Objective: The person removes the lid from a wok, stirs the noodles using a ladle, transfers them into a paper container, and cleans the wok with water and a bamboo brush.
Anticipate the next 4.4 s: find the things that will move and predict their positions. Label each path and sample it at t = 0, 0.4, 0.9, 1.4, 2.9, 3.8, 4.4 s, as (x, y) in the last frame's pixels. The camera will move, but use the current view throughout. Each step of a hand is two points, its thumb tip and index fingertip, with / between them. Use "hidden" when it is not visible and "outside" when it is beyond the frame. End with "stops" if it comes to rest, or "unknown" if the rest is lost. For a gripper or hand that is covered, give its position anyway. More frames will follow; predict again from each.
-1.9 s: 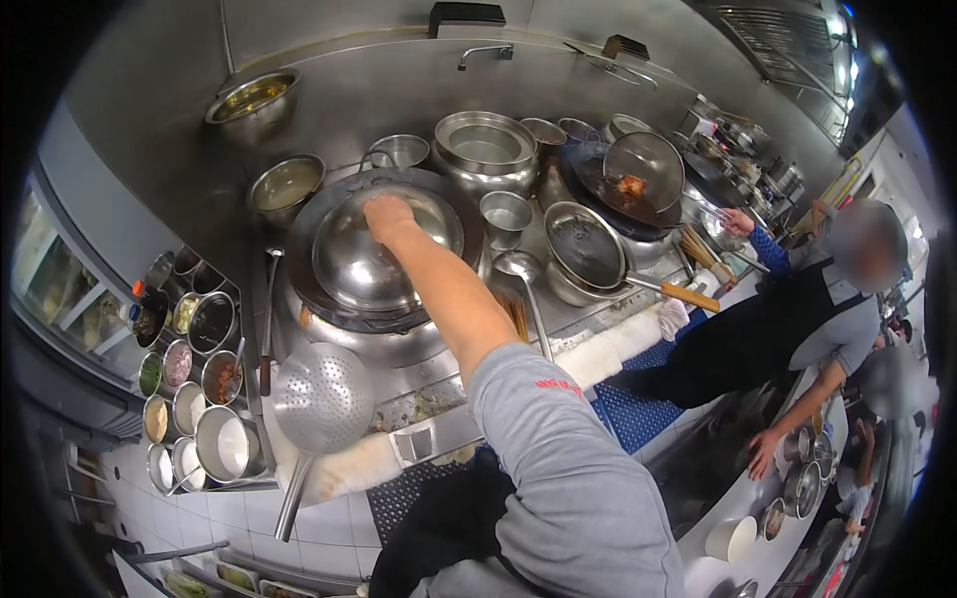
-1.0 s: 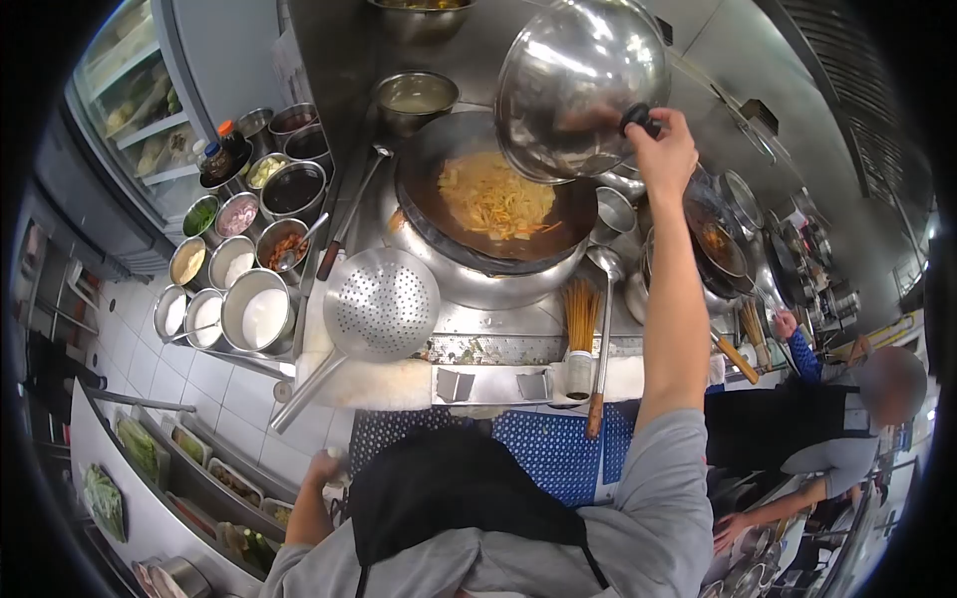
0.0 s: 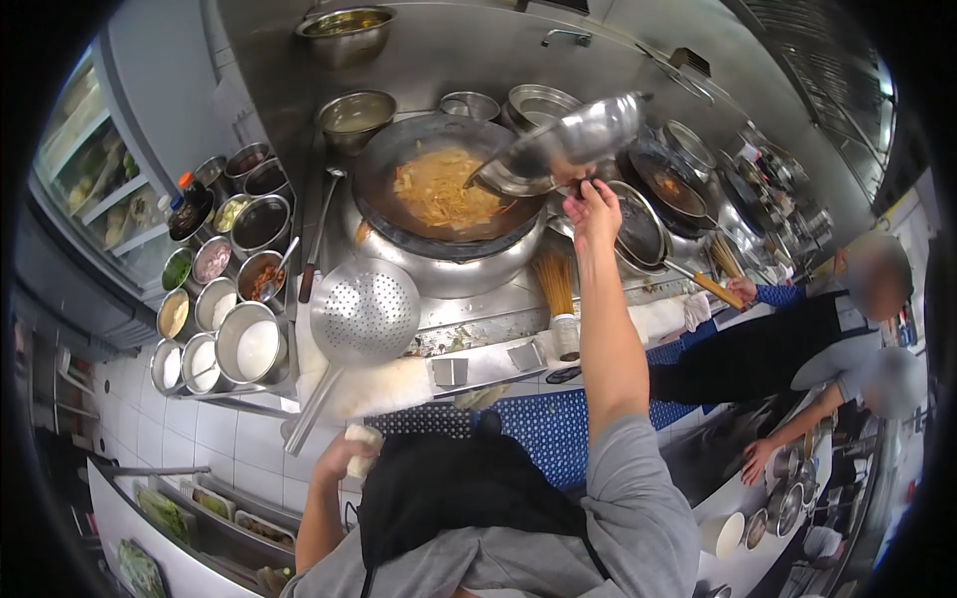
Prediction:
domed steel wok lid: (561, 147) (678, 297) (716, 460) (733, 442) (763, 411) (745, 416) (755, 424)
small white cloth: (362, 448) (427, 403) (594, 404) (619, 400) (708, 384) (681, 384) (708, 404)
left hand: (369, 453)/(376, 442) (429, 417)/(448, 393) (586, 421)/(604, 407) (621, 413)/(621, 399) (705, 390)/(708, 385) (683, 395)/(677, 386) (708, 412)/(706, 406)
right hand: (586, 184)/(594, 181) (677, 324)/(674, 311) (703, 485)/(703, 477) (686, 466)/(683, 465) (725, 429)/(726, 434) (719, 433)/(720, 437) (659, 425)/(659, 427)

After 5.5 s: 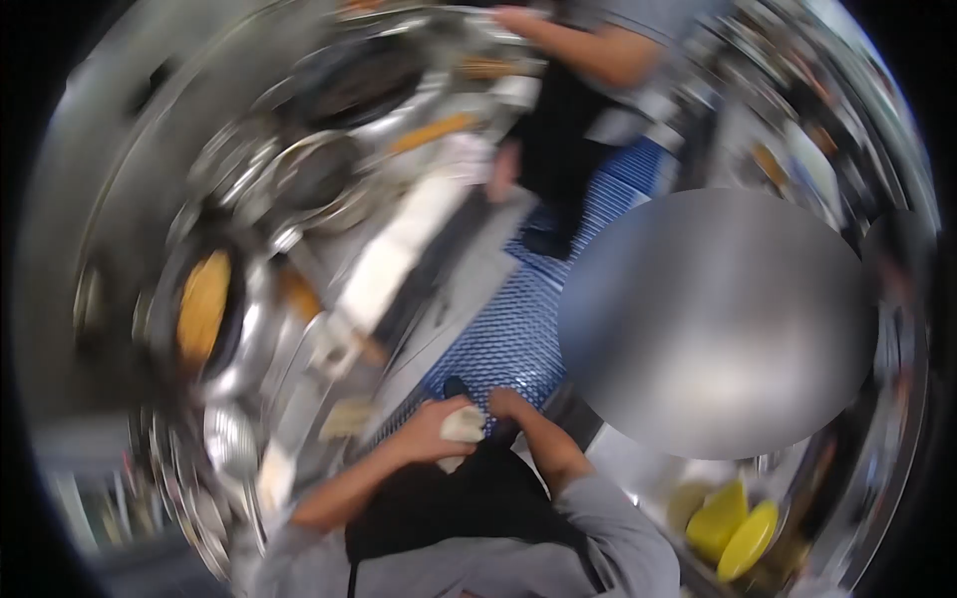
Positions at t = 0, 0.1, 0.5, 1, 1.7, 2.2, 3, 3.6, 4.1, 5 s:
steel ladle with wooden handle: (326, 292) (326, 292) (311, 291) (270, 301) (78, 307) (70, 305) (226, 306) (207, 359) (211, 351) (209, 294)
black wok with noodles: (202, 306) (202, 306) (202, 306) (202, 306) (202, 306) (202, 306) (202, 306) (194, 312) (182, 326) (187, 314)
small white cloth: (462, 431) (436, 443) (294, 486) (231, 491) (227, 526) (226, 533) (194, 420) (203, 366) (189, 386) (202, 371)
left hand: (471, 447)/(473, 417) (447, 459)/(446, 431) (307, 496)/(296, 470) (237, 498)/(233, 476) (230, 525)/(223, 513) (230, 531)/(223, 521) (179, 413)/(189, 407) (189, 362)/(196, 358) (183, 382)/(185, 380) (192, 363)/(196, 361)
right hand: (492, 410)/(495, 406) (483, 417)/(486, 415) (343, 338)/(353, 345) (316, 406)/(322, 403) (79, 334)/(75, 325) (71, 335)/(70, 324) (240, 364)/(235, 330) (210, 402)/(205, 372) (210, 383)/(195, 361) (207, 340)/(207, 311)

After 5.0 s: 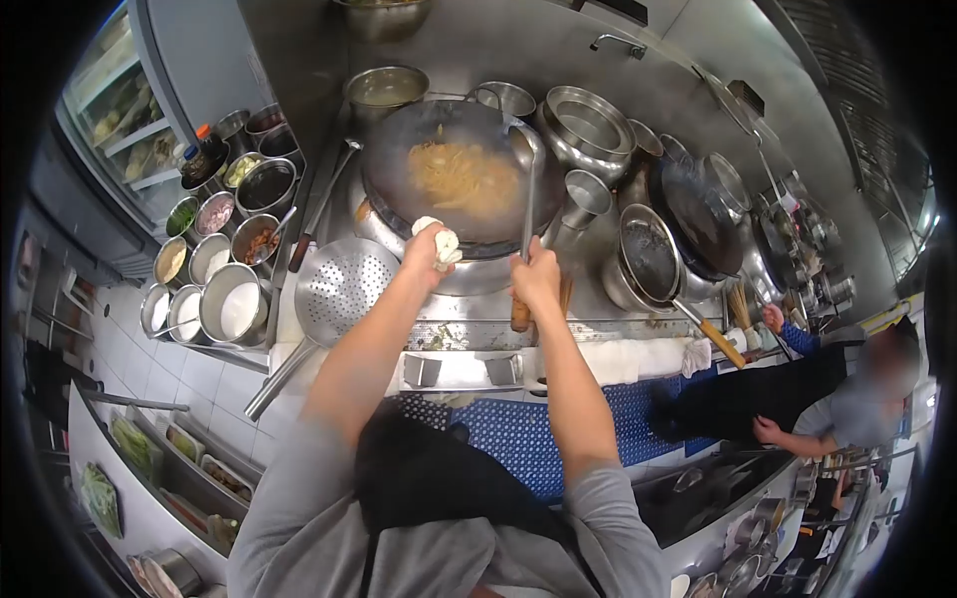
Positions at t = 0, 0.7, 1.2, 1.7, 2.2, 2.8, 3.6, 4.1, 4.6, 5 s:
steel ladle with wooden handle: (529, 217) (494, 223) (535, 244) (506, 245) (512, 279) (516, 233) (512, 230) (495, 244) (525, 251) (522, 289)
small white cloth: (440, 242) (444, 243) (444, 245) (445, 245) (447, 243) (436, 237) (389, 338) (389, 330) (412, 285) (443, 241)
left hand: (444, 225)/(446, 229) (449, 227)/(453, 233) (449, 228)/(453, 232) (448, 228)/(451, 232) (448, 225)/(449, 228) (439, 223)/(440, 225) (397, 333)/(424, 327) (396, 324)/(419, 325) (412, 258)/(427, 267) (448, 228)/(447, 230)
right hand: (517, 259)/(534, 239) (544, 275)/(530, 238) (537, 294)/(551, 268) (517, 301)/(528, 269) (549, 348)/(550, 308) (524, 314)/(544, 276) (495, 277)/(515, 260) (519, 319)/(533, 281) (548, 324)/(554, 281) (565, 371)/(570, 322)

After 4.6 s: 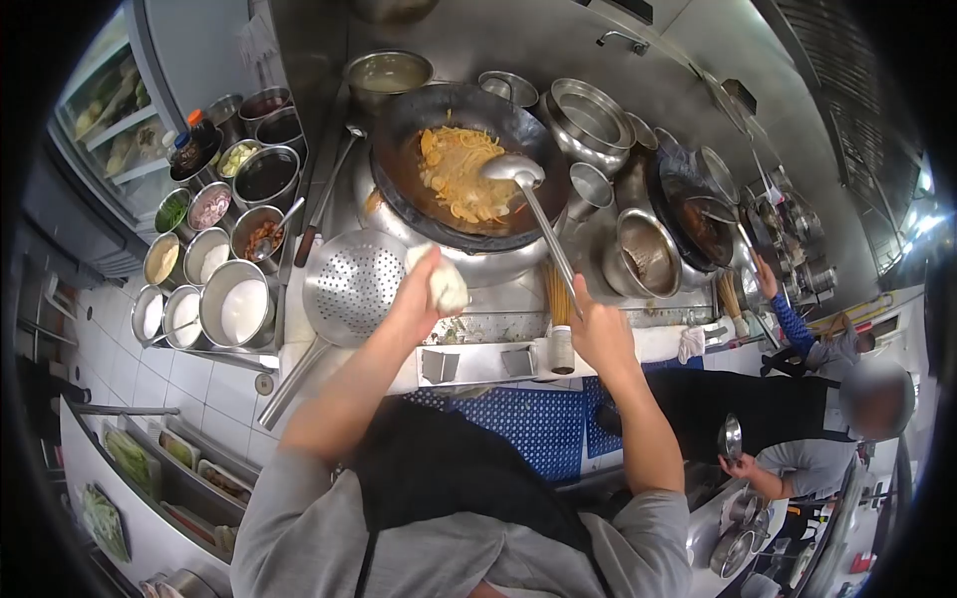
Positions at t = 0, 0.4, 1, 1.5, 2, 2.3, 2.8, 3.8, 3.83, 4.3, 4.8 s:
steel ladle with wooden handle: (555, 248) (558, 284) (550, 253) (559, 233) (517, 168) (541, 215) (551, 227) (556, 236) (558, 232) (538, 265) (539, 267)
black wok with noodles: (470, 167) (476, 171) (481, 192) (477, 169) (472, 167) (472, 167) (476, 167) (481, 195) (483, 194) (482, 172) (500, 172)
small white cloth: (441, 281) (465, 235) (472, 266) (466, 239) (451, 336) (426, 320) (464, 240) (467, 299) (471, 283) (467, 238) (466, 244)
left hand: (442, 254)/(454, 262) (471, 222)/(468, 224) (475, 256)/(474, 254) (469, 219)/(470, 229) (457, 313)/(471, 322) (432, 298)/(446, 305) (463, 214)/(471, 228) (473, 277)/(470, 273) (474, 265)/(472, 263) (472, 222)/(471, 224) (475, 223)/(474, 235)
right hand: (578, 318)/(583, 278) (603, 364)/(604, 318) (580, 331)/(588, 286) (549, 286)/(568, 263) (535, 212)/(537, 186) (570, 270)/(567, 234) (569, 288)/(576, 251) (583, 305)/(587, 267) (586, 310)/(590, 273) (555, 320)/(560, 302) (545, 351)/(528, 351)

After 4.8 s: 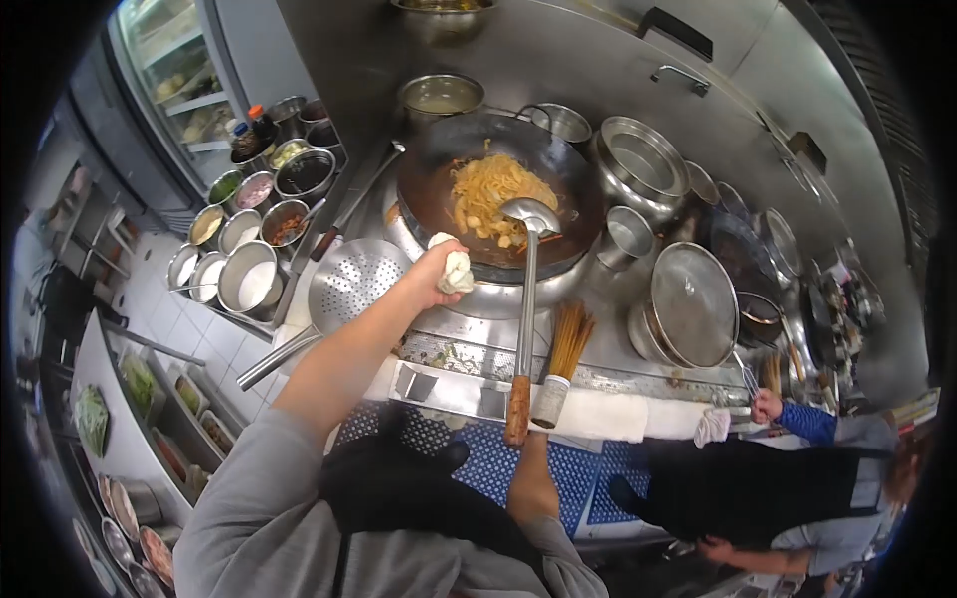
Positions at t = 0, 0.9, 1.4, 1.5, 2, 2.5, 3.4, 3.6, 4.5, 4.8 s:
steel ladle with wooden handle: (528, 306) (528, 306) (514, 313) (501, 323) (530, 280) (536, 275) (541, 264) (519, 234) (508, 272) (512, 280)
black wok with noodles: (499, 197) (482, 190) (475, 189) (475, 192) (457, 216) (472, 210) (472, 201) (476, 195) (479, 193) (468, 202)
small white cloth: (455, 266) (459, 264) (464, 261) (464, 263) (436, 318) (436, 324) (447, 269) (456, 264) (453, 286) (453, 272)
left hand: (466, 246)/(465, 259) (466, 249)/(468, 256) (470, 245)/(473, 249) (467, 245)/(468, 247) (441, 296)/(444, 290) (445, 307)/(447, 303) (450, 253)/(453, 257) (461, 248)/(464, 252) (456, 276)/(460, 273) (452, 262)/(457, 264)
right hand: (546, 401)/(529, 397) (551, 400)/(545, 402) (505, 402)/(532, 358) (498, 417)/(523, 368) (514, 368)/(537, 319) (520, 347)/(541, 297) (512, 362)/(541, 315) (503, 290)/(523, 250) (502, 339)/(519, 294) (503, 338)/(519, 293)

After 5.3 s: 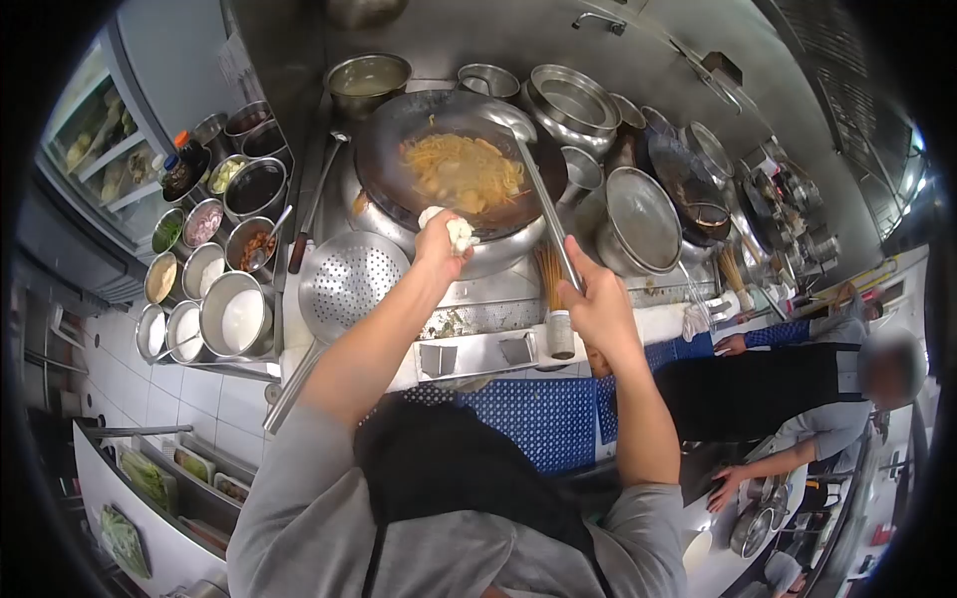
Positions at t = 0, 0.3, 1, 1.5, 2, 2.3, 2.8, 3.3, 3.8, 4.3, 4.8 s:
steel ladle with wooden handle: (549, 212) (549, 228) (524, 256) (535, 262) (527, 241) (553, 249) (551, 196) (476, 177) (530, 252) (547, 245) (542, 215)
small white cloth: (455, 230) (449, 230) (452, 226) (471, 250) (465, 257) (461, 242) (453, 230) (452, 231) (457, 227) (462, 278) (448, 236)
left hand: (454, 216)/(457, 218) (452, 214)/(453, 218) (454, 211)/(457, 213) (469, 224)/(471, 223) (463, 246)/(464, 244) (461, 228)/(463, 229) (455, 214)/(456, 215) (455, 214)/(457, 218) (459, 213)/(458, 214) (459, 254)/(461, 254) (450, 222)/(450, 223)
right hand: (569, 290)/(576, 248) (576, 312)/(582, 269) (552, 307)/(551, 267) (592, 324)/(582, 281) (567, 311)/(562, 266) (593, 311)/(587, 273) (566, 262)/(575, 228) (509, 218)/(495, 183) (581, 330)/(577, 289) (582, 304)/(575, 260) (573, 297)/(576, 253)

